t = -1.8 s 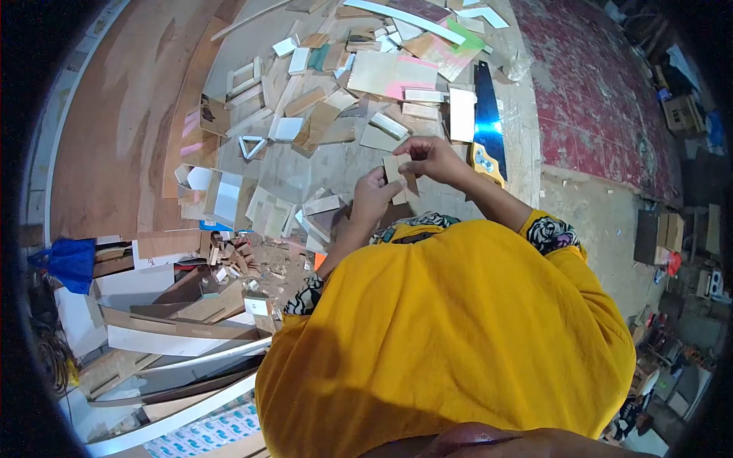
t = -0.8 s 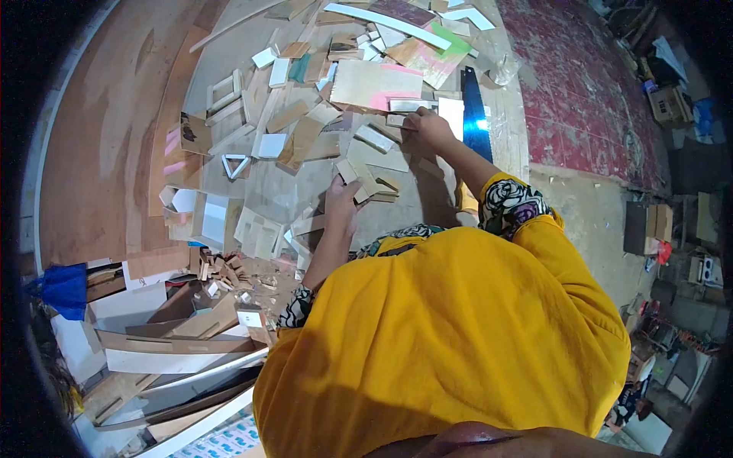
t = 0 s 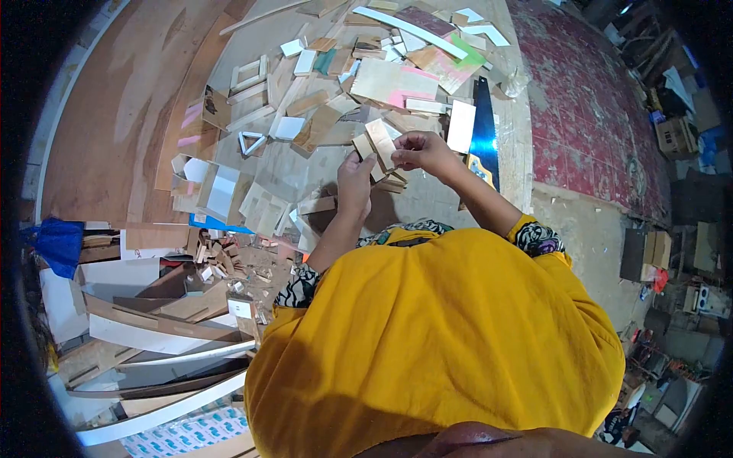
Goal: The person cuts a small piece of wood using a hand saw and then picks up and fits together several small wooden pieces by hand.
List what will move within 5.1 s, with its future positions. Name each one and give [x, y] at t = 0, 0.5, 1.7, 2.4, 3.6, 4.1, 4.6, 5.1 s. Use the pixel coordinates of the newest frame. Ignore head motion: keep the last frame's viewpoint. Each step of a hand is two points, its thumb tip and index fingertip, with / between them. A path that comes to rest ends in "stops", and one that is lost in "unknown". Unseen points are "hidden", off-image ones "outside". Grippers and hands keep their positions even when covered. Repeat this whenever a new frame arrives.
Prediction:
small joined wooden assembly: [369, 156] [376, 171] [369, 135] [364, 132] [373, 144] [381, 150] [379, 154] [342, 132]
plain rectangular wood block: [381, 144] [392, 157] [401, 119] [414, 112] stops
white-faced wood block: [393, 131] [393, 131] [393, 131] [382, 127] [433, 133] stops
left hand: [375, 155]/[376, 145] [381, 167]/[381, 155] [362, 155]/[361, 146] [360, 152]/[358, 143] [366, 156]/[366, 148] [367, 155]/[374, 148] [380, 162]/[385, 153] [344, 144]/[341, 139]
right hand: [395, 154]/[395, 150] [405, 167]/[399, 159] [405, 125]/[405, 121] [390, 140]/[392, 133] [438, 157]/[439, 144] [388, 155]/[386, 146] [387, 160]/[386, 151] [408, 154]/[406, 149]

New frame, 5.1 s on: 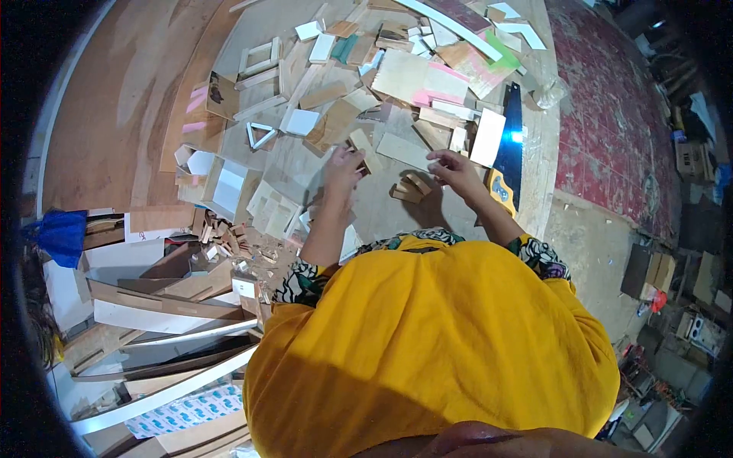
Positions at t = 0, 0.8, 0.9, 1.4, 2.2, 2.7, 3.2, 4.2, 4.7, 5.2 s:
small joined wooden assembly: [362, 151] [263, 91] stops
long white-faced plywood strip: [449, 22] [449, 22] [449, 22] [449, 22] [449, 22] [434, 16] [444, 42] [347, 157] [369, 237] [409, 234]
small thin wooden slat: [419, 183] [419, 183] [419, 183] [419, 183] [419, 183] [419, 183] [419, 183] [419, 183] [414, 175] [460, 186]
left hand: [362, 151]/[359, 143] [261, 90]/[254, 88] [259, 101]/[252, 98] [240, 77]/[236, 73] [391, 141]/[393, 136] [405, 134]/[408, 130] [405, 117]/[410, 115] [354, 125]/[353, 112] [384, 235]/[384, 225] [424, 241]/[424, 223]
right hand: [431, 167]/[428, 160] [460, 160]/[458, 159] [469, 160]/[465, 159] [478, 113]/[480, 109] [454, 82]/[460, 66] [471, 47]/[475, 43] [483, 81]/[478, 81] [445, 236]/[442, 228] [414, 187]/[420, 175] [477, 192]/[469, 177]

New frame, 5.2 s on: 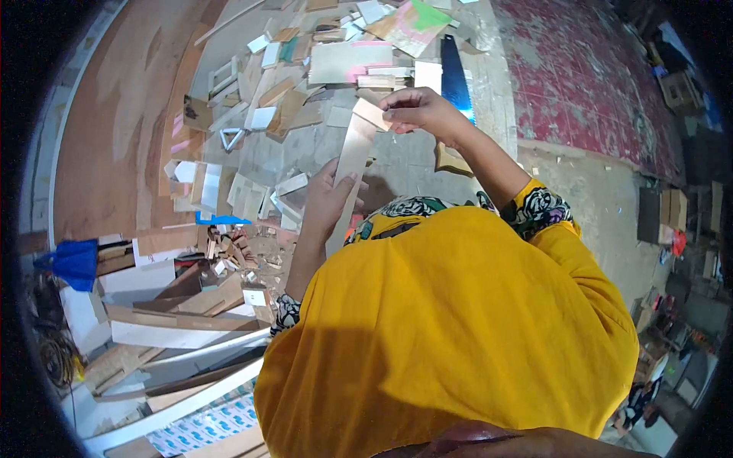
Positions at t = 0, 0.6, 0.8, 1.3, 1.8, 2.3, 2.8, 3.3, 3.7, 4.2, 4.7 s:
long white-faced plywood strip: [348, 177] [375, 177] [375, 176] [373, 189] [377, 196] [389, 204] [396, 196] stops
small thin wooden slat: [372, 114] [408, 118] [407, 119] [407, 138] [414, 150] [424, 166] [426, 162] [424, 161] stops
left hand: [356, 175]/[357, 162] [385, 170]/[389, 162] [385, 170]/[389, 162] [385, 178]/[390, 167] [389, 187]/[395, 177] [399, 188]/[391, 190] [407, 178]/[405, 181] stops
right hand: [388, 113]/[382, 106] [423, 122]/[410, 110] [426, 121]/[411, 109] [426, 137]/[412, 124] [431, 153]/[416, 141] [440, 168]/[424, 158] [439, 169]/[425, 153] [442, 165]/[429, 148] stops

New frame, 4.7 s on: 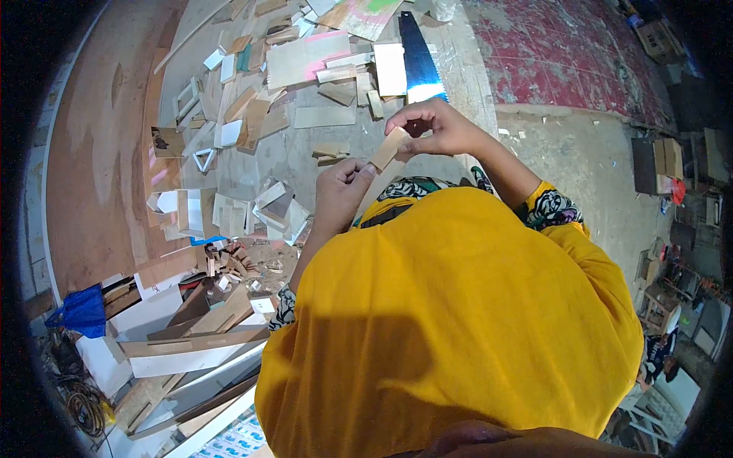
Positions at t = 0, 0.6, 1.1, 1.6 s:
long white-faced plywood strip: [371, 192] [368, 191] [357, 188] [321, 191]
small thin wooden slat: [389, 149] [385, 147] [367, 139] [321, 140]
left hand: [372, 171]/[374, 172] [368, 168]/[370, 171] [356, 164]/[360, 168] [314, 162]/[321, 168]
right hand: [407, 150]/[391, 135] [401, 158]/[380, 129] [404, 127]/[389, 105] [396, 119]/[387, 108]

